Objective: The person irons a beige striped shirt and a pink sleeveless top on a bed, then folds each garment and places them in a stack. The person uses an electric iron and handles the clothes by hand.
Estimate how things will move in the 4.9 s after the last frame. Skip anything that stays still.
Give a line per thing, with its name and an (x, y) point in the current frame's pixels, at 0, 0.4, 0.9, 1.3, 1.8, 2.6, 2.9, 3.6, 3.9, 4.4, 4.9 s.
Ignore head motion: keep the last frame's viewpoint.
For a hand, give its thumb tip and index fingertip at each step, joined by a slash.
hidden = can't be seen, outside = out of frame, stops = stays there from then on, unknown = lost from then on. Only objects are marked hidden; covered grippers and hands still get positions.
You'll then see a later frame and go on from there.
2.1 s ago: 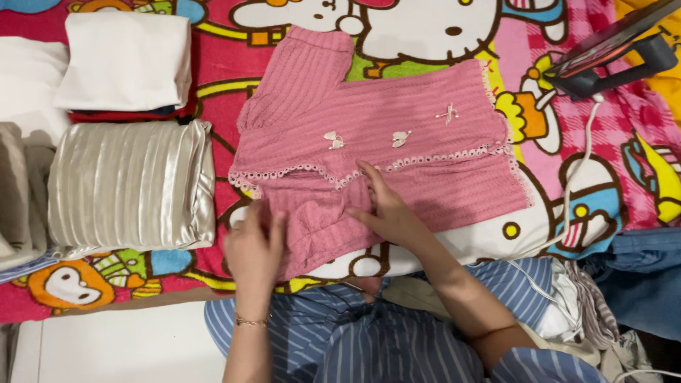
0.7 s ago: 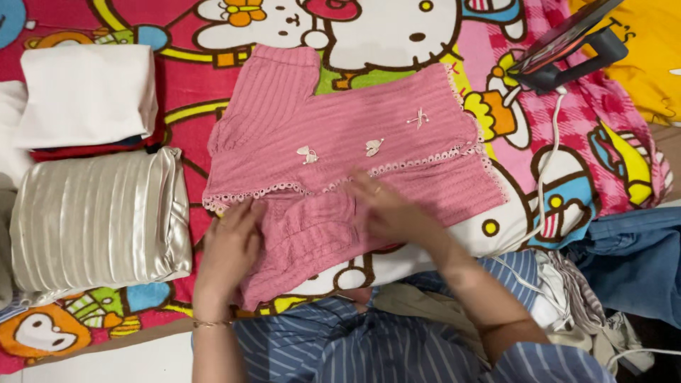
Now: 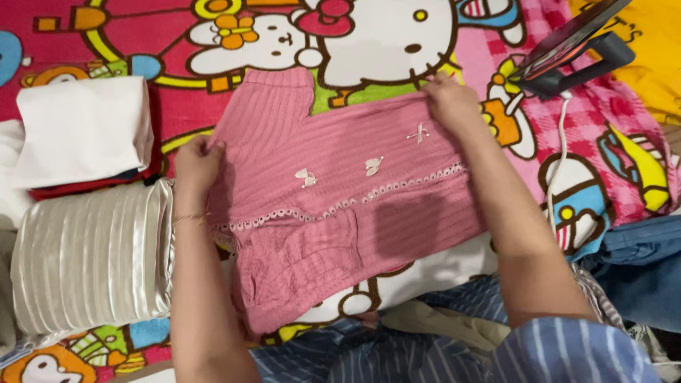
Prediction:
pink ribbed knit top: (343, 191) (345, 223) (351, 226) (352, 223) (363, 226) (363, 221) (357, 229) (393, 200) (396, 199) (402, 205) (378, 169)
left hand: (222, 145)/(215, 143) (236, 274)/(231, 262) (239, 238)/(229, 223) (291, 232)/(268, 208) (249, 245)/(234, 218) (286, 257)/(230, 244) (280, 255)/(223, 223) (386, 128)/(377, 96) (379, 157)/(384, 138) (392, 187)/(392, 163) (410, 246)/(377, 195)
right hand: (433, 99)/(426, 91) (475, 182)/(471, 170) (432, 172)/(436, 149) (414, 174)/(429, 141) (328, 188)/(328, 163) (382, 211)/(382, 193) (464, 172)/(483, 157) (442, 281)/(449, 274) (452, 284)/(455, 275) (461, 293)/(458, 273) (430, 202)/(429, 180)

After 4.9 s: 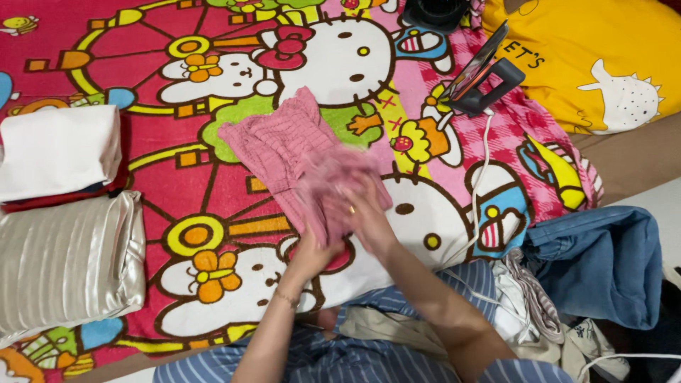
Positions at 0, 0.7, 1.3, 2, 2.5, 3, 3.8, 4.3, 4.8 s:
pink ribbed knit top: (309, 170) (320, 194) (314, 196) (312, 201) (314, 202) (321, 219) (303, 195) stops
left hand: (341, 238)/(311, 195) (321, 247)/(305, 225) (336, 264)/(326, 243) (298, 239)/(284, 217) (297, 259)/(302, 213) (290, 263)/(303, 240) (315, 176)/(301, 152) (297, 178)/(273, 161) (270, 182)/(242, 168)
right hand: (355, 197)/(358, 180) (375, 223)/(375, 214) (360, 213)/(366, 186) (361, 208)/(349, 193) (366, 219)/(340, 201) (367, 235)/(350, 222) (350, 188)/(358, 186) (310, 180)/(326, 157) (326, 166)/(347, 142)

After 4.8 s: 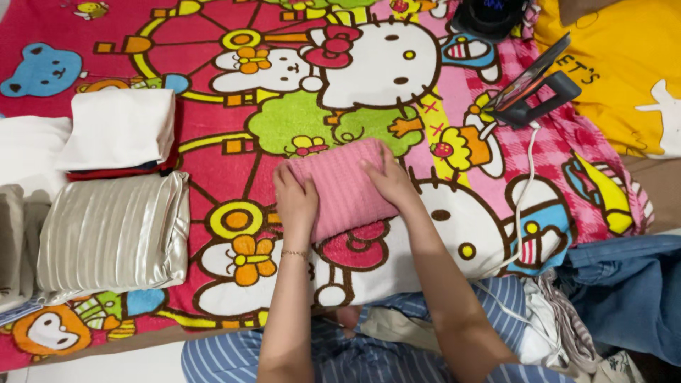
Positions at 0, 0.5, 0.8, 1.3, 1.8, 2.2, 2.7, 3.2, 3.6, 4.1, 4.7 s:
pink ribbed knit top: (340, 189) (341, 194) (337, 187) (343, 200) (189, 208) outside outside hidden hidden hidden hidden
left hand: (308, 174)/(283, 158) (340, 178)/(324, 159) (325, 177)/(294, 167) (313, 201)/(307, 188) (128, 212)/(136, 196) outside outside (89, 184)/(77, 174) (369, 229)/(374, 219) (546, 345)/(561, 335) (533, 340)/(551, 333)
right hand: (363, 163)/(385, 141) (340, 177)/(344, 159) (345, 172)/(360, 149) (355, 184)/(365, 172) (221, 198)/(217, 176) outside outside (124, 287)/(118, 244) (443, 238)/(461, 218) (637, 340)/(654, 333) (611, 361)/(630, 360)

